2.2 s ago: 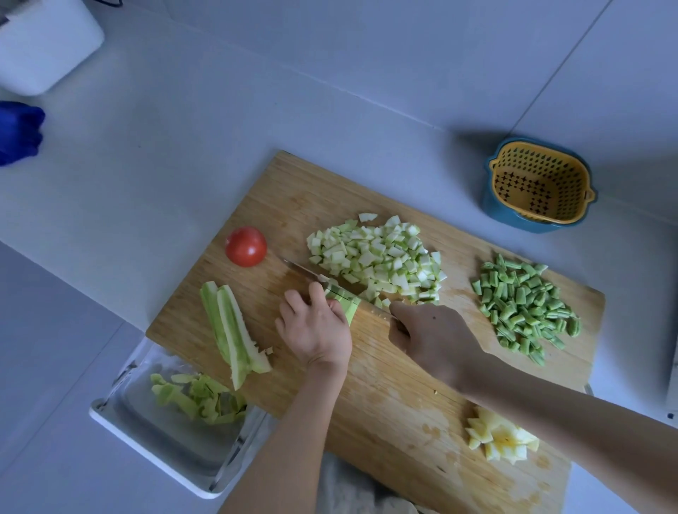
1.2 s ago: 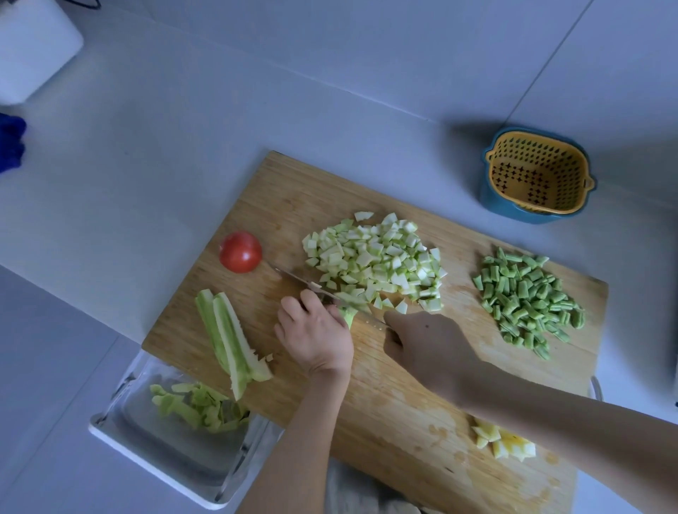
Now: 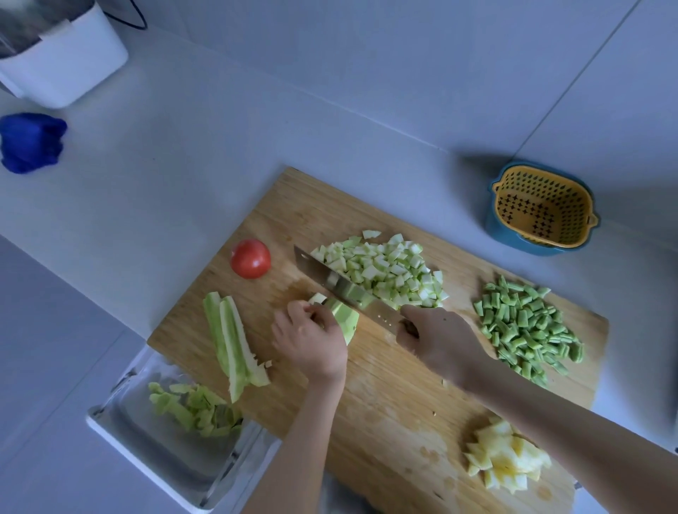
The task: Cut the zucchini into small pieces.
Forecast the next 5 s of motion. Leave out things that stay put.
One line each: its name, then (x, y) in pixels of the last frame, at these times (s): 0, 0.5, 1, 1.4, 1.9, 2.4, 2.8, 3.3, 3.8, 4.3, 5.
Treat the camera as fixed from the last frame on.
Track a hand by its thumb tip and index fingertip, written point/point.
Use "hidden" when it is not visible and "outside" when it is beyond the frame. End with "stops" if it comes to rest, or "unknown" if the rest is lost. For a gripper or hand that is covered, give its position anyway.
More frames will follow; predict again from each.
cleaver with wooden handle: (358, 297) (357, 302) (354, 305) (351, 304) (351, 310) (345, 308) (341, 311) (343, 301) (347, 309) (331, 308) (327, 306)
short bunch of zucchini strips: (339, 317) (339, 319) (341, 319) (340, 319) (341, 322) (342, 321) (344, 326) (342, 331) (328, 329) stops
left hand: (319, 312)/(315, 312) (319, 315)/(320, 317) (321, 318)/(320, 318) (319, 314)/(320, 316) (319, 318)/(318, 317) (320, 318)/(319, 315) (321, 318)/(319, 318) (321, 320)/(318, 318) (296, 316)/(299, 321) (306, 330)/(300, 326) (315, 314)/(307, 326)
right hand: (404, 327)/(413, 335) (406, 332)/(419, 344) (408, 336)/(419, 349) (405, 335)/(416, 348) (401, 339)/(413, 352) (394, 337)/(404, 351) (390, 338)/(403, 353) (376, 330)/(389, 346) (394, 342)/(406, 359) (375, 338)/(382, 352) (372, 342)/(381, 360)

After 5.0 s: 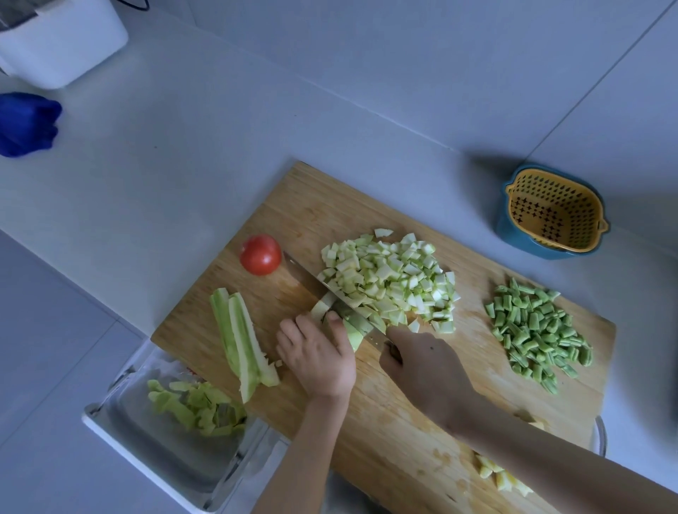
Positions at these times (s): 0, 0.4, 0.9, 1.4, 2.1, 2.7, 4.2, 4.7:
cleaver with wooden handle: (343, 305) (351, 300) (350, 313) (350, 307) (348, 314) (349, 311) (337, 312) (332, 317)
short bunch of zucchini strips: (341, 324) (337, 325) (342, 324) (339, 325) (338, 333) (338, 334) (339, 333) (343, 341)
left hand: (329, 313)/(318, 325) (322, 322)/(316, 331) (321, 323)/(316, 328) (318, 323)/(317, 329) (313, 319)/(312, 321) (314, 333)/(311, 329) (317, 337)/(311, 329) (314, 332)/(309, 329)
right hand: (388, 343)/(400, 362) (396, 341)/(407, 359) (398, 350)/(411, 369) (395, 350)/(409, 368) (397, 354)/(410, 373) (396, 353)/(409, 374) (384, 350)/(394, 368) (384, 354)/(393, 373)

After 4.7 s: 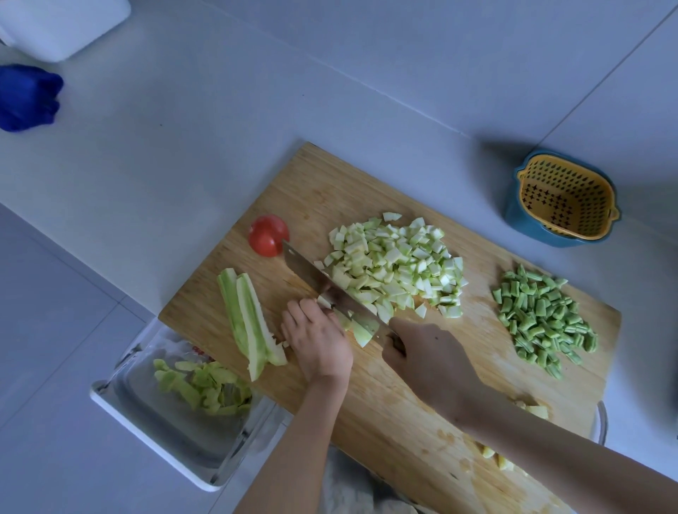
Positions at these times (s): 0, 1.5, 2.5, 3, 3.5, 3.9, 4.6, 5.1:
cleaver with wooden handle: (341, 299) (345, 301) (339, 309) (331, 291) (362, 286) (361, 319) (371, 297) (358, 311)
short bunch of zucchini strips: (350, 324) (350, 326) (352, 337) (341, 328) (345, 320) (322, 341) (337, 312) (332, 308)
left hand: (321, 315)/(316, 311) (322, 316)/(325, 321) (318, 317)/(322, 320) (319, 322)/(327, 325) (347, 328)/(343, 323) (318, 337)/(315, 340) (334, 318)/(331, 313) (322, 310)/(322, 307)
right hand: (392, 336)/(402, 354) (390, 338)/(401, 356) (392, 350)/(404, 370) (367, 333)/(378, 351) (391, 335)/(391, 354) (397, 358)/(405, 376) (414, 336)/(425, 355) (403, 347)/(413, 368)

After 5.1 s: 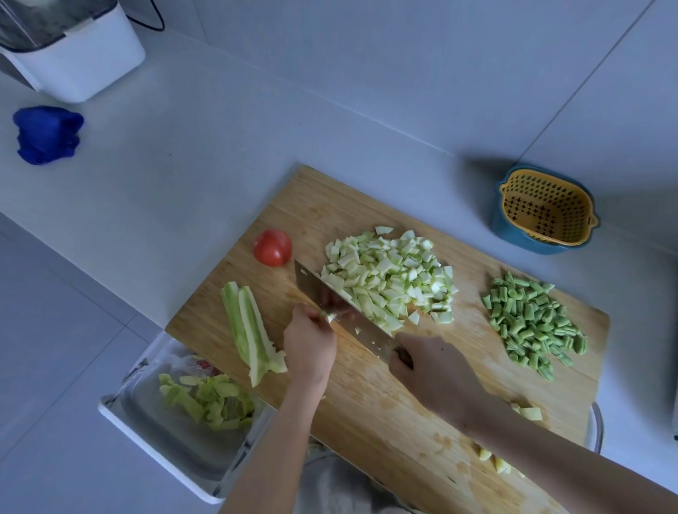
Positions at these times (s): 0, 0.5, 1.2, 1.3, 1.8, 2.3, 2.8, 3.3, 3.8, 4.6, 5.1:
cleaver with wooden handle: (352, 317) (376, 289) (403, 301) (407, 300) (418, 283) (450, 278) (476, 274) (429, 284) (379, 296) (412, 289) (355, 318)
left hand: (319, 319)/(320, 316) (332, 299)/(335, 299) (457, 287)/(430, 245) (459, 285)/(436, 244) (428, 248)/(432, 245) (395, 238)/(397, 236) (375, 237)/(375, 236) (325, 207)/(338, 214) (268, 192)/(289, 195) (282, 195)/(300, 199) (243, 287)/(220, 316)
right hand: (396, 351)/(405, 369) (420, 330)/(438, 349) (470, 362)/(467, 348) (473, 362)/(465, 347) (483, 339)/(482, 325) (515, 341)/(510, 324) (533, 309)/(546, 298) (468, 325)/(494, 325) (427, 326)/(439, 340) (463, 314)/(482, 341) (397, 332)/(410, 355)

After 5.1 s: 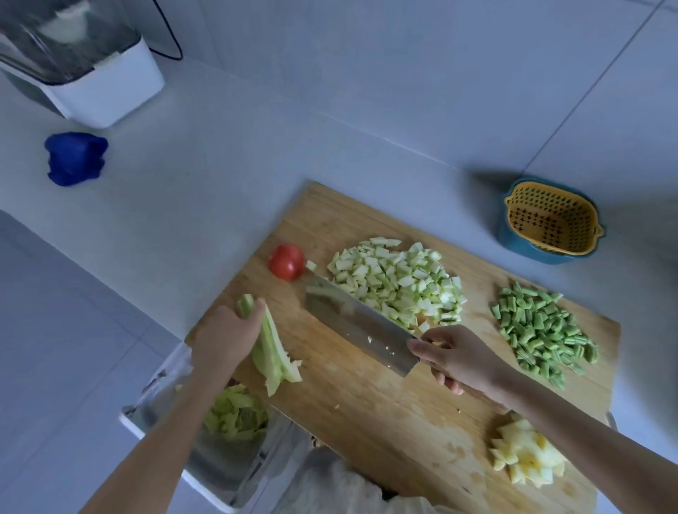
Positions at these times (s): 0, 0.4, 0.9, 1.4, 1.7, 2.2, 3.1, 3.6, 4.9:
cleaver with wooden handle: (367, 327) (379, 320) (370, 326) (362, 326) (367, 320) (357, 326) (351, 319) (343, 330) (323, 320)
long bunch of zucchini strips: (268, 346) (291, 351) (322, 353) (314, 354) (314, 350) (320, 348) (320, 349) (316, 354) (311, 360)
left hand: (259, 298)/(236, 327) (302, 349)/(284, 323) (343, 348)/(307, 317) (313, 338)/(310, 337) (318, 343)/(313, 341) (316, 336)/(311, 335) (314, 333)/(310, 333) (315, 334)/(311, 334) (306, 330)/(309, 327)
right hand: (408, 341)/(421, 363) (415, 344)/(422, 365) (409, 351)/(419, 368) (407, 354)/(419, 374) (413, 356)/(423, 375) (402, 353)/(413, 371) (397, 349)/(409, 366) (393, 360)/(401, 376) (368, 347)/(377, 364)

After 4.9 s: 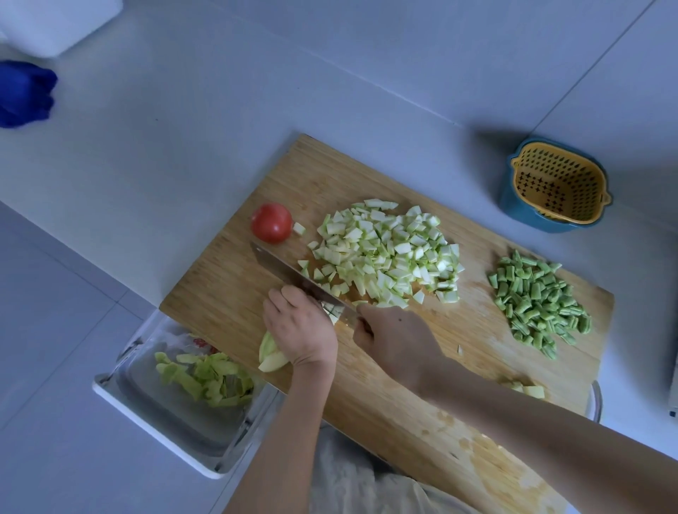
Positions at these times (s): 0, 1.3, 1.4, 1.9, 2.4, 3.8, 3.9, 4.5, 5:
cleaver with wooden handle: (312, 288) (325, 298) (317, 302) (315, 302) (311, 311) (334, 280) (327, 281) (332, 281) (321, 275)
long bunch of zucchini strips: (301, 334) (312, 317) (314, 317) (312, 321) (315, 325) (326, 290) stops
left hand: (294, 298)/(297, 295) (288, 327)/(287, 326) (287, 325)/(286, 324) (284, 326)/(286, 325) (284, 327)/(285, 327) (301, 287)/(299, 285) (302, 289)/(300, 288) (302, 289)/(300, 285) (298, 286)/(298, 282)
right hand: (361, 317)/(370, 335) (373, 330)/(385, 350) (363, 331)/(372, 350) (363, 332)/(372, 349) (362, 343)/(367, 360) (389, 318)/(400, 335) (381, 319)/(390, 333) (379, 315)/(389, 331) (368, 305)/(377, 320)

